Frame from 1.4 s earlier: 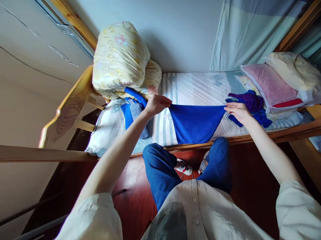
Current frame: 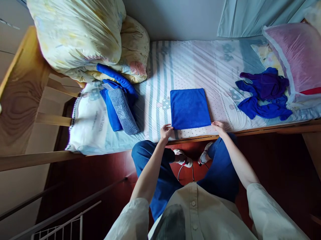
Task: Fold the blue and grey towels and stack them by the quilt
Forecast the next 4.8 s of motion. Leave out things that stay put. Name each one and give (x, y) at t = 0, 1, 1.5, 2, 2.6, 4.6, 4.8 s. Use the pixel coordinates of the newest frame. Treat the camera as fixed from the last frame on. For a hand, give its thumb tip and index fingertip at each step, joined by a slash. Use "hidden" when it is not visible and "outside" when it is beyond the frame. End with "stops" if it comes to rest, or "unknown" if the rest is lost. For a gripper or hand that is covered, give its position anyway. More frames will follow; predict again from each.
small blue towel: (190, 109) (189, 119) stops
left hand: (174, 126)/(170, 125) (172, 140)/(168, 137) (174, 113)/(172, 112) (172, 102)/(172, 99) (172, 101)/(169, 97) unknown
right hand: (209, 123)/(213, 124) (206, 135)/(208, 133) (205, 115)/(204, 112) (201, 101)/(201, 99) (202, 99)/(202, 97) (207, 133)/(210, 133) (207, 132)/(209, 133)

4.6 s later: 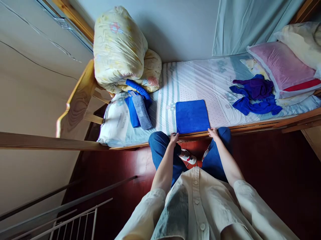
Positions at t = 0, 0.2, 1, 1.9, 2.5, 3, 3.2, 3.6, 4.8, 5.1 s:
right hand: (207, 128)/(209, 128) (207, 127)/(209, 128) (209, 127)/(208, 127) (206, 123)/(206, 122) (206, 125)/(207, 124) (207, 126)/(207, 127) (207, 125)/(207, 127) (207, 125)/(207, 127) (207, 127)/(205, 124) (205, 132)/(203, 125)

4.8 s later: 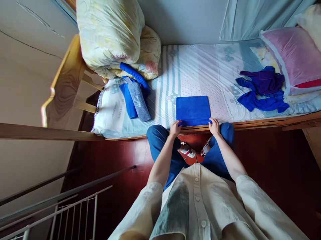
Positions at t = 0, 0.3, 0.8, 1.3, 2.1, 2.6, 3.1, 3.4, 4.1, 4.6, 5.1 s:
left hand: (181, 125)/(182, 122) (180, 129)/(182, 121) (178, 127)/(182, 121) (176, 127)/(180, 123) (175, 121)/(176, 121) (175, 121)/(176, 122) unknown
right hand: (209, 122)/(207, 119) (207, 127)/(205, 120) (210, 123)/(206, 118) (209, 121)/(207, 119) (208, 118)/(209, 121) (209, 119)/(209, 121) (209, 117)/(209, 121) (209, 118)/(209, 121) (209, 118)/(209, 118) (203, 124)/(202, 118) (207, 121)/(204, 117)

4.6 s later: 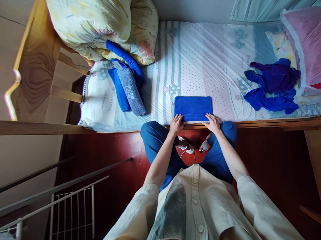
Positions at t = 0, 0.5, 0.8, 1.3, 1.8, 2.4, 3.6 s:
left hand: (182, 123)/(184, 115) (176, 120)/(181, 114) (176, 116)/(177, 112) (175, 114)/(173, 116) (174, 114)/(173, 116) (174, 113)/(174, 115) (177, 116)/(181, 110)
right hand: (204, 121)/(203, 115) (209, 119)/(205, 113) (209, 114)/(208, 111) (209, 111)/(210, 115) (210, 111)/(212, 115) (210, 110)/(211, 114) (211, 115)/(205, 109)

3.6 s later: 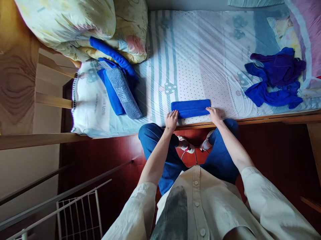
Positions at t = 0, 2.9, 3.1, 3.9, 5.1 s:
small blue towel: (191, 109) (191, 113) (190, 113) (177, 104) (108, 102)
left hand: (175, 117)/(179, 110) (175, 114)/(171, 115) (176, 114)/(173, 114) (162, 109)/(157, 101) (125, 113)/(118, 111)
right hand: (210, 114)/(204, 108) (189, 113)/(188, 103) (184, 116)/(181, 104) (162, 108)/(165, 99) (87, 110)/(88, 98)

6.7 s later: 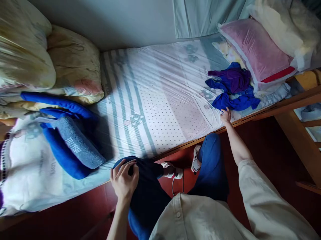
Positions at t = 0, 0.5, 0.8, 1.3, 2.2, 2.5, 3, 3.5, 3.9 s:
long blue towel: (236, 102) (236, 104) (228, 107) (208, 130) (167, 165) (163, 171) (124, 183) (117, 194) (108, 196)
left hand: (136, 163)/(138, 162) (137, 163)/(139, 162) (141, 163)/(143, 161) (175, 165)/(176, 161) outside/(101, 220) outside unknown
right hand: (221, 114)/(220, 109) (208, 109)/(209, 102) (198, 130)/(194, 120) (179, 178)/(168, 170) (209, 149)/(202, 149) (217, 167)/(213, 163) (236, 164)/(231, 162) (245, 163)/(251, 170) (253, 181)/(267, 174)

